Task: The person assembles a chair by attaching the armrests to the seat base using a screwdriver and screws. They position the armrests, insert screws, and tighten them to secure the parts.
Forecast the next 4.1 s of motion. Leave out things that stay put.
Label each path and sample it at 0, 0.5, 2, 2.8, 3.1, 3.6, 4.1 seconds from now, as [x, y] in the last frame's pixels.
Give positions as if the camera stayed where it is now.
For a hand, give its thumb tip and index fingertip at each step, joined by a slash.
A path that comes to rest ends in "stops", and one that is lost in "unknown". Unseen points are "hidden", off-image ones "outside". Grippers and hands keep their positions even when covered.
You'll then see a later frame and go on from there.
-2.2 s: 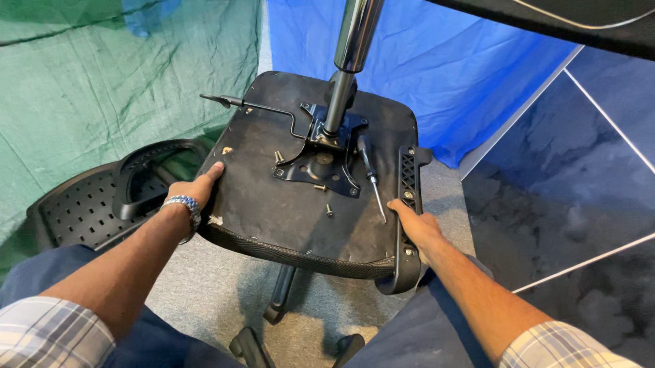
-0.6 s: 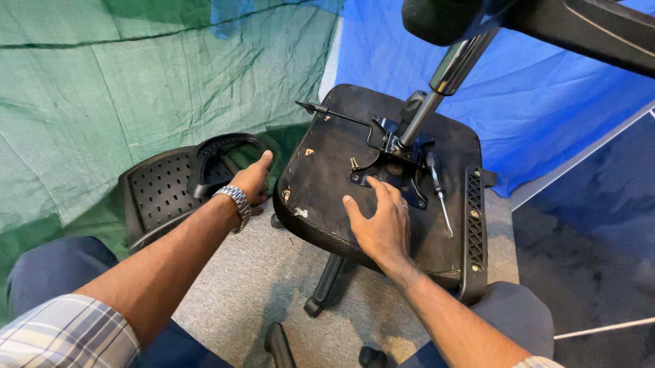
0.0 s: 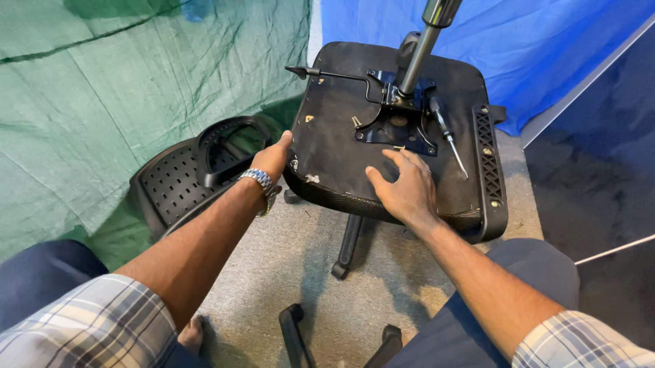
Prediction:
black office chair seat with gas lift: [390, 133] [419, 130] [401, 117] stops
black loop armrest: [235, 148] [235, 148] [235, 148] [235, 148] [235, 148] [235, 148] [226, 136]
left hand: [287, 134]/[289, 150] [254, 142]/[251, 163] [69, 181]/[110, 200] [107, 128]/[133, 152] [143, 134]/[162, 156] [175, 143]/[179, 161] [193, 155]/[191, 170]
right hand: [369, 172]/[387, 152] [330, 175]/[345, 160] [186, 149]/[209, 156] [206, 108]/[226, 129] [213, 115]/[235, 139] [218, 118]/[233, 140] [218, 133]/[230, 157]

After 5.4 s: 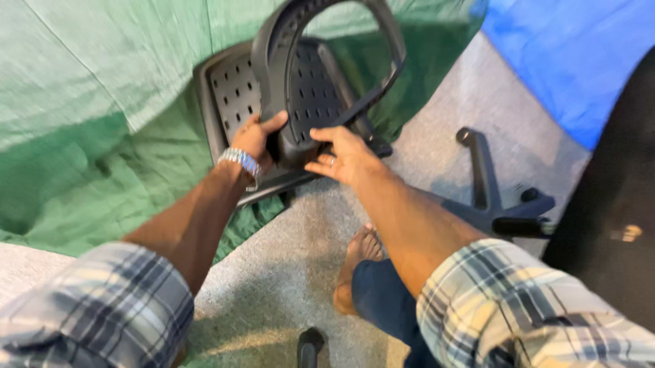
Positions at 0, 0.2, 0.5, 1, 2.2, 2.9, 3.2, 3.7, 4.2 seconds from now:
black office chair seat with gas lift: [619, 194] [619, 194] [619, 194] [619, 194] [619, 194] [619, 194] [619, 194] [590, 184] [583, 183]
black loop armrest: [325, 77] [338, 86] [350, 101] [403, 92] [453, 97] [454, 112] [459, 114] [473, 117] [460, 128]
left hand: [284, 113]/[285, 106] [287, 143]/[294, 137] [288, 177]/[306, 173] [345, 213]/[365, 219] [469, 166]/[446, 182] [486, 162]/[472, 178] [484, 165]/[483, 168] [501, 169]/[507, 173] [505, 192]/[504, 178]
right hand: [314, 131]/[318, 131] [325, 162]/[328, 158] [342, 202]/[340, 192] [425, 222]/[459, 193] [490, 221]/[514, 201] [478, 208]/[495, 196] [491, 225]/[512, 206] [504, 239]/[532, 224] [495, 283]/[522, 262]

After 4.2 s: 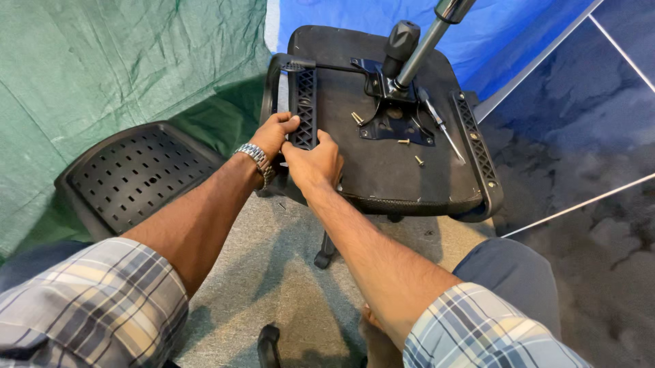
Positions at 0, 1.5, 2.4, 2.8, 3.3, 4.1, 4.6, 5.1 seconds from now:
black office chair seat with gas lift: [384, 125] [368, 115] [367, 124] [370, 121] [375, 119] [364, 110] stops
black loop armrest: [290, 118] [288, 133] [293, 144] [292, 139] [292, 138] [290, 138] stops
left hand: [296, 119]/[299, 117] [309, 128]/[281, 125] [312, 135]/[285, 125] [315, 137]/[283, 131] [316, 141]/[282, 133] [315, 144]/[280, 136] [314, 143]/[277, 135] [312, 142]/[275, 133]
right hand: [286, 144]/[305, 137] [310, 192]/[335, 174] [312, 198]/[338, 180] [318, 197]/[339, 176] [318, 195]/[342, 169] [317, 201]/[341, 166] [314, 208]/[335, 171] [313, 207]/[340, 171]

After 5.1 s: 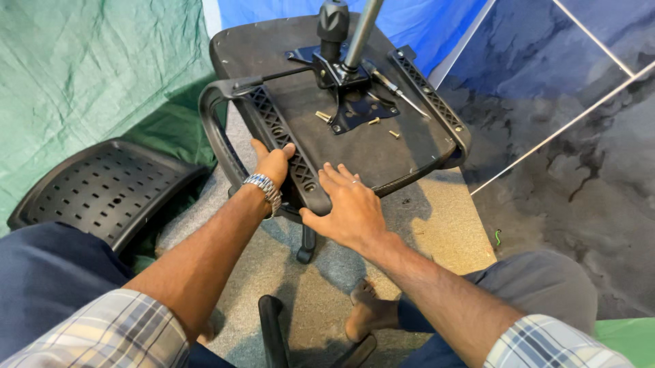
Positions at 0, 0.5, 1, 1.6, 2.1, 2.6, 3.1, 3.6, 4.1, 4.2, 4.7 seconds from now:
brass screw: [323, 117] [323, 117] [323, 117] [321, 119] [318, 123] [318, 154] [316, 159] [315, 178] stops
left hand: [289, 147]/[249, 143] [289, 148]/[247, 145] [289, 144]/[251, 150] [293, 148]/[291, 165] [302, 148]/[284, 161] [301, 146]/[258, 150] [302, 144]/[258, 148] [303, 146]/[260, 152] [300, 141]/[259, 153] [296, 145]/[263, 154] [301, 167]/[258, 157]
right hand: [305, 215]/[324, 172] [371, 132]/[379, 117] [326, 116]/[330, 106] [326, 122]/[329, 122] [324, 126]/[328, 123] [323, 148]/[312, 137] [322, 150]/[322, 154] [313, 169]/[319, 172] [318, 174]/[319, 176] stops

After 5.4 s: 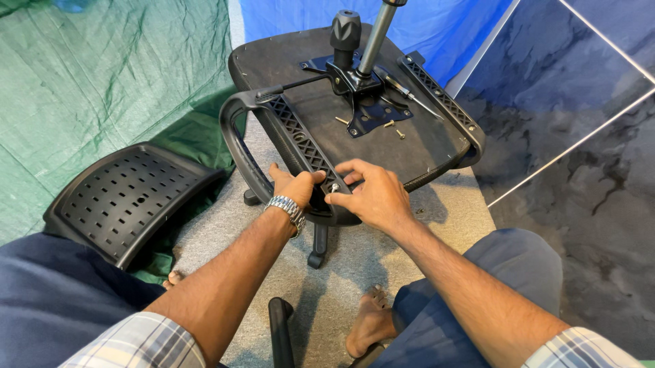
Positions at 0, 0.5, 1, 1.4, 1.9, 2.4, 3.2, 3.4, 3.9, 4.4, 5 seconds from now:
black loop armrest: [283, 155] [284, 156] [283, 155] [283, 155] [282, 155] [281, 155] [283, 156] [285, 155] [292, 160] [295, 157] [304, 151]
black-handled screwdriver: [408, 95] [408, 95] [408, 95] [408, 95] [408, 95] [408, 95] [408, 95] [408, 95] [393, 90] [423, 87] [380, 113]
left hand: [321, 174]/[270, 166] [322, 175]/[270, 166] [322, 174]/[271, 164] [322, 174]/[271, 165] [321, 173]/[271, 164] [321, 174]/[272, 164] [321, 175]/[272, 164] [323, 174]/[273, 165] [325, 184]/[279, 172] [328, 182]/[284, 168] [337, 180]/[331, 170]
right hand: [332, 201]/[340, 174] [327, 200]/[343, 184] [325, 197]/[343, 179] [325, 194]/[348, 197] [331, 186]/[342, 184] [333, 192]/[341, 191] [330, 188]/[339, 190] [329, 177]/[340, 181] [401, 92]/[409, 78] [412, 83]/[420, 75] [368, 119]/[396, 68]

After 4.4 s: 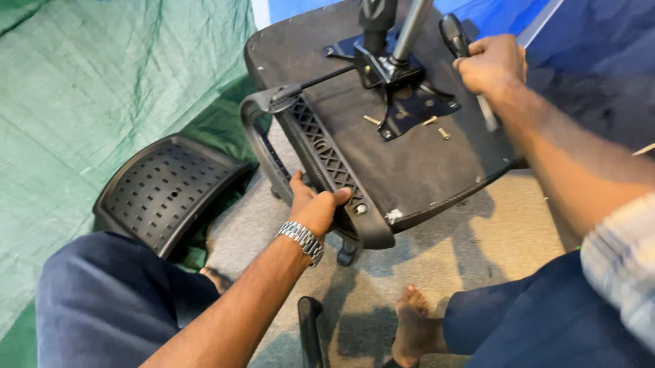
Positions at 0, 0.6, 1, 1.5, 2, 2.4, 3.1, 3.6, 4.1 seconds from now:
black loop armrest: [310, 164] [315, 164] [314, 164] [311, 165] [311, 167] [307, 185] stops
brass screw: [361, 210] [361, 210] [361, 210] [361, 210] [368, 213] [369, 211] [369, 219] [375, 218] [371, 215]
black-handled screwdriver: [471, 72] [408, 133] [415, 145] [410, 156] [404, 166] [405, 177] [406, 189] stops
left hand: [347, 191]/[301, 170] [358, 192]/[350, 181] [356, 210]/[363, 198] [370, 218]/[364, 196] [362, 215]/[358, 187] [400, 178]/[377, 129] [411, 155]/[387, 103] [410, 148]/[385, 71] [409, 149]/[385, 69]
right hand: [457, 64]/[468, 52] [396, 129]/[436, 61] [407, 142]/[469, 42] [411, 151]/[465, 64] [408, 123]/[432, 74] [389, 135]/[437, 104] [418, 136]/[429, 112] [415, 121]/[422, 106] [416, 122]/[426, 113]

